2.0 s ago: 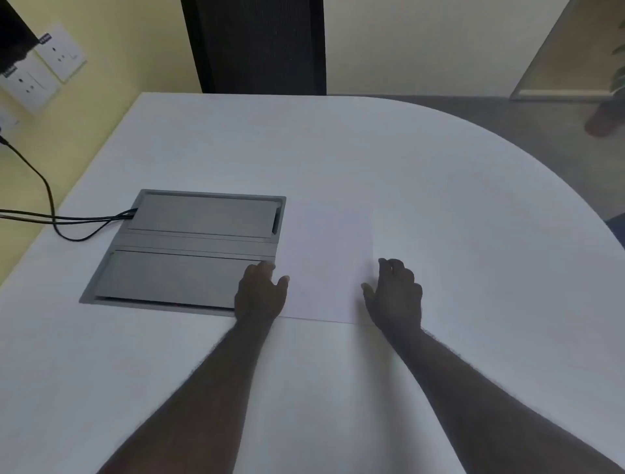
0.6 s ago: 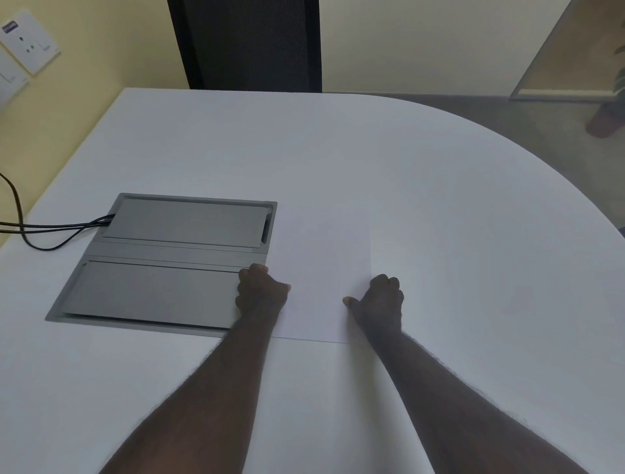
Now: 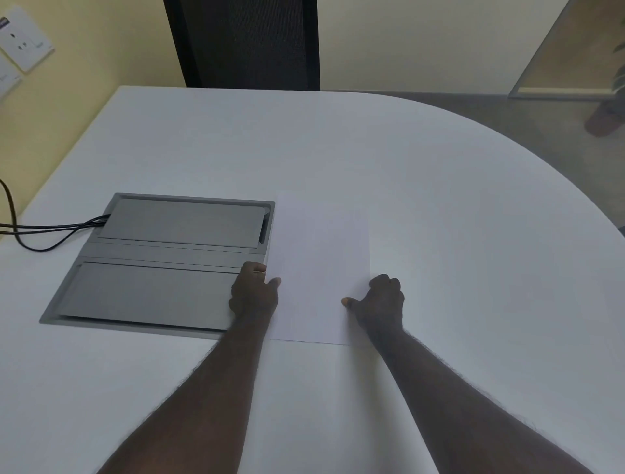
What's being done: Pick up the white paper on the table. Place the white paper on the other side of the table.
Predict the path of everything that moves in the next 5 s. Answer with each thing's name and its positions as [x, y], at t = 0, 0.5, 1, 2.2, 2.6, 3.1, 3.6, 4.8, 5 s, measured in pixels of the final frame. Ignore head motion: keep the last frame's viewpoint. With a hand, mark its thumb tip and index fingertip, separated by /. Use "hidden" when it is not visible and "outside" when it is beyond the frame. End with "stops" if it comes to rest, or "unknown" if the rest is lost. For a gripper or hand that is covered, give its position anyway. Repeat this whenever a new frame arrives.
white paper sheet: [318, 273] [319, 270] [317, 266] [307, 243] [281, 239] [222, 348] hidden hidden hidden
left hand: [277, 280]/[265, 271] [272, 277]/[266, 273] [263, 271]/[262, 270] [239, 261]/[240, 256] [170, 272]/[173, 267] outside unknown
right hand: [346, 299]/[373, 288] [364, 282]/[376, 280] [363, 278]/[374, 274] [368, 253]/[379, 270] [384, 261]/[404, 292] [526, 439]/[493, 396] unknown

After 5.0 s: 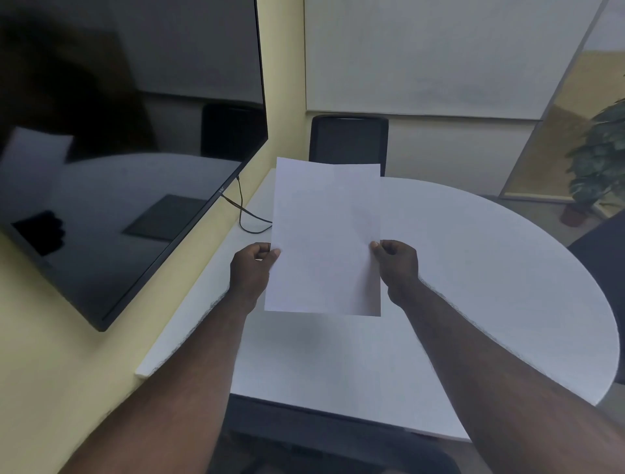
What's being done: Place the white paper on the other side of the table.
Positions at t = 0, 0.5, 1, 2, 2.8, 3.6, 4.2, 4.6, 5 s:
white paper sheet: [325, 237] [321, 244] [316, 277] [312, 320] [313, 293] stops
left hand: [277, 250]/[277, 251] [275, 252]/[275, 252] [278, 279]/[277, 280] [280, 317]/[276, 318] [280, 312]/[272, 315] [312, 232]/[303, 222] [414, 225]/[397, 210] [431, 215]/[413, 201] [425, 217]/[411, 205]
right hand: [373, 245]/[369, 255] [359, 253]/[356, 259] [349, 281]/[346, 287] [343, 322]/[344, 325] [345, 309]/[352, 316] [391, 244]/[412, 230] [516, 231]/[546, 208] [543, 229]/[570, 209] [518, 216]/[538, 202]

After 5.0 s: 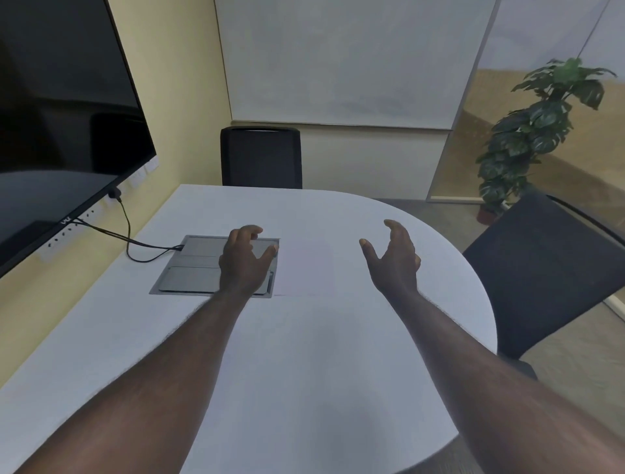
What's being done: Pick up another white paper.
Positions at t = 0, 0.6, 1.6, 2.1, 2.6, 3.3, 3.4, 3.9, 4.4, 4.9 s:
left hand: [275, 247]/[261, 233] [287, 237]/[273, 226] [286, 264]/[280, 259] [290, 276]/[277, 273] stops
right hand: [366, 241]/[387, 224] [354, 230]/[368, 219] [337, 258]/[344, 253] [328, 269]/[339, 268] [323, 279]/[337, 277] [320, 280]/[331, 276] [319, 280]/[332, 276] [319, 280]/[333, 273] [331, 271]/[333, 270] [330, 269]/[332, 270]

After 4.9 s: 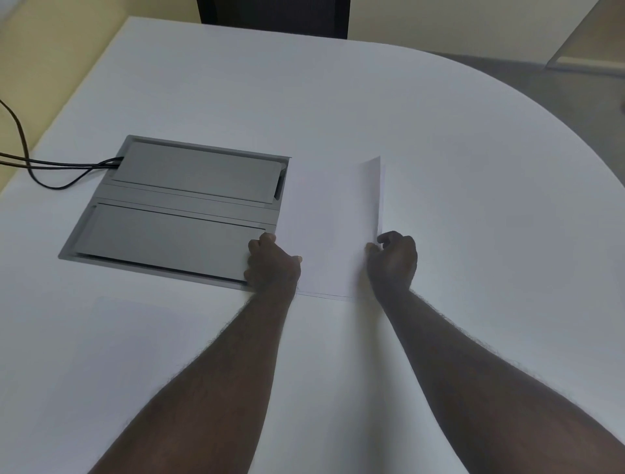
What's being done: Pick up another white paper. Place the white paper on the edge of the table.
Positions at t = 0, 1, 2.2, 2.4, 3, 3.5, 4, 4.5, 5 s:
white paper sheet: [329, 228] [347, 203] hidden hidden hidden hidden hidden hidden outside
left hand: [297, 257]/[272, 239] [278, 217]/[282, 229] outside unknown
right hand: [376, 245]/[379, 244] [404, 231]/[401, 242] outside unknown

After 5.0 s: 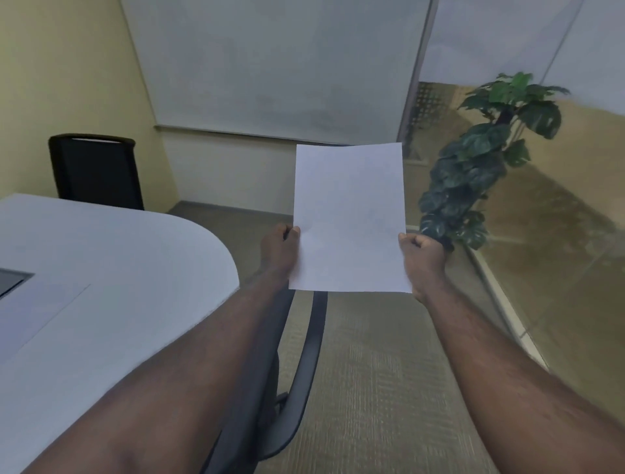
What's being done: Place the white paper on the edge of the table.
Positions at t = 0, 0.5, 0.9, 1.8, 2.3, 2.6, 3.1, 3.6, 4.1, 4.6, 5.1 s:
white paper sheet: [350, 218] [292, 211] [229, 216] [104, 308] [107, 330] [109, 343] [137, 369] [153, 377] [154, 377] [75, 450] [75, 450]
left hand: [293, 228]/[297, 238] [250, 222]/[256, 231] [195, 227]/[203, 234] [90, 326]/[100, 327] [88, 348]/[98, 347] [92, 359]/[102, 359] [111, 378]/[119, 381] [125, 384]/[127, 390] [126, 383]/[127, 390] [100, 366]/[99, 379] [88, 299]/[71, 312]
right hand: [399, 234]/[393, 241] [332, 211]/[329, 219] [274, 205]/[272, 211] [170, 258]/[170, 266] [163, 275]/[163, 282] [162, 286]/[165, 294] [169, 308]/[174, 313] [176, 318]/[182, 321] [177, 321]/[182, 318] [160, 292]/[165, 287] [150, 233]/[151, 227]

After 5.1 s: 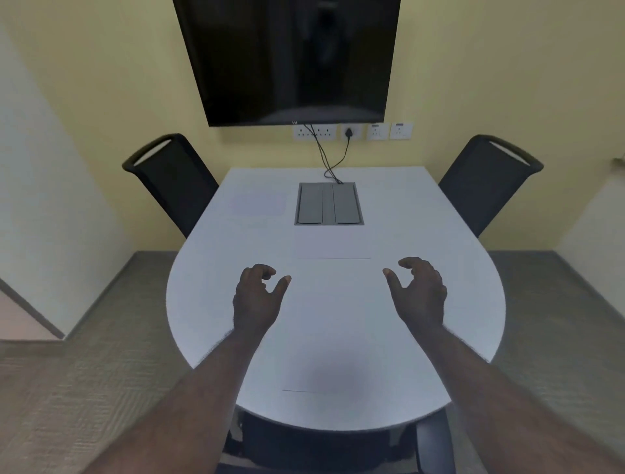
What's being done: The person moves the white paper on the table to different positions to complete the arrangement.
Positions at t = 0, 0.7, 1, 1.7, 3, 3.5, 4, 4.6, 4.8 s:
left hand: [288, 277]/[276, 275] [373, 299]/[359, 272] [469, 314]/[451, 283] outside [544, 200]/[530, 193] [503, 185]/[491, 179] [444, 191]/[433, 188] [401, 203]/[390, 202] [391, 205]/[381, 206]
right hand: [389, 271]/[400, 266] [504, 330]/[533, 302] [614, 361]/outside outside [607, 206]/[609, 196] [547, 178]/[544, 168] [471, 183]/[466, 176] [412, 190]/[406, 183] [396, 193]/[390, 187]

